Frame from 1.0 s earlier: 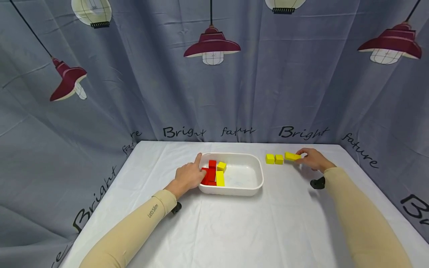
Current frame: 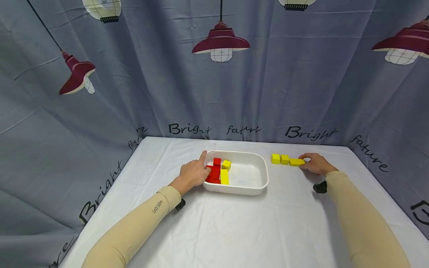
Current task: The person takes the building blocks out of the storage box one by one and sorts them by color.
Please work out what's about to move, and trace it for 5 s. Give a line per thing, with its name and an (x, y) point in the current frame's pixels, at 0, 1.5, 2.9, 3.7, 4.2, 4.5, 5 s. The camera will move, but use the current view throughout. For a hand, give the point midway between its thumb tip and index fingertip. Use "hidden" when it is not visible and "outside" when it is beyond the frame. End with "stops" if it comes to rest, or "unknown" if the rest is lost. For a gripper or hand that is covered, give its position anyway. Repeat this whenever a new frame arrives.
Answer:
right hand: (306, 163) (290, 156) (246, 162) (235, 163) stops

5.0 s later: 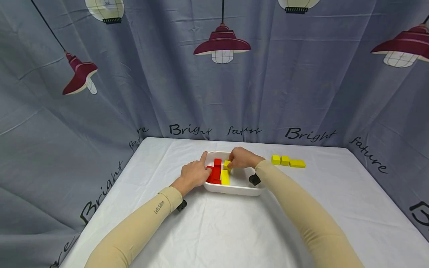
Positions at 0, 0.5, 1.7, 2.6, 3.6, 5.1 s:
yellow cube: (228, 165) (231, 162) (261, 152) (277, 160) (276, 167) (278, 165)
right hand: (234, 166) (237, 163) (269, 153) (286, 162) (284, 169) (266, 161)

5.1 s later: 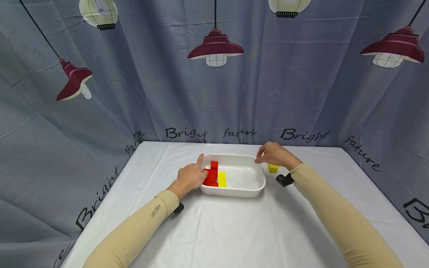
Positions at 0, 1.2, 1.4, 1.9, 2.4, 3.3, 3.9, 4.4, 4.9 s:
long yellow block: (222, 180) (222, 180) (222, 180) (221, 179) (225, 179) (227, 179) (228, 178) (229, 175) (237, 167)
right hand: (262, 161) (228, 172) (226, 173) (225, 174) (231, 174) (234, 177) (238, 175) (240, 171) (248, 164)

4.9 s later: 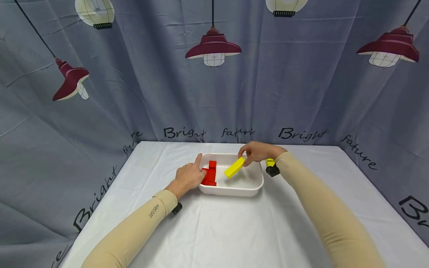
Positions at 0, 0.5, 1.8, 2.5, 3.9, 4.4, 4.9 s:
long yellow block: (235, 167) (242, 162) (275, 158) (286, 160) (288, 168) stops
right hand: (246, 163) (254, 159) (287, 158) (297, 161) (302, 169) stops

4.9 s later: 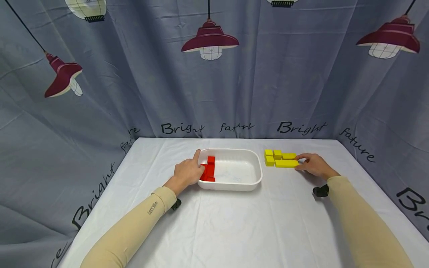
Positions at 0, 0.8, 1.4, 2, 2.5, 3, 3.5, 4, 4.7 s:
right hand: (301, 164) (293, 155) (280, 154) (264, 153) (250, 155) (238, 154) (228, 156) (220, 158) (218, 161)

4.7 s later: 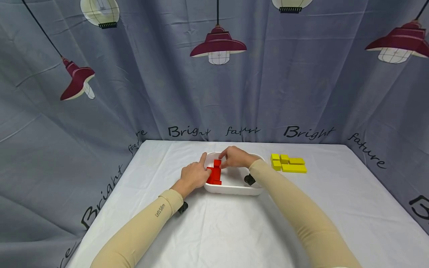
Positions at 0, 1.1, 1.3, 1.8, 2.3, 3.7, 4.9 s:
red cube: (217, 164) (221, 166) (223, 165) (229, 163) (238, 160) (268, 160) (279, 176)
right hand: (224, 164) (228, 168) (230, 167) (236, 163) (245, 160) (276, 160) (287, 175)

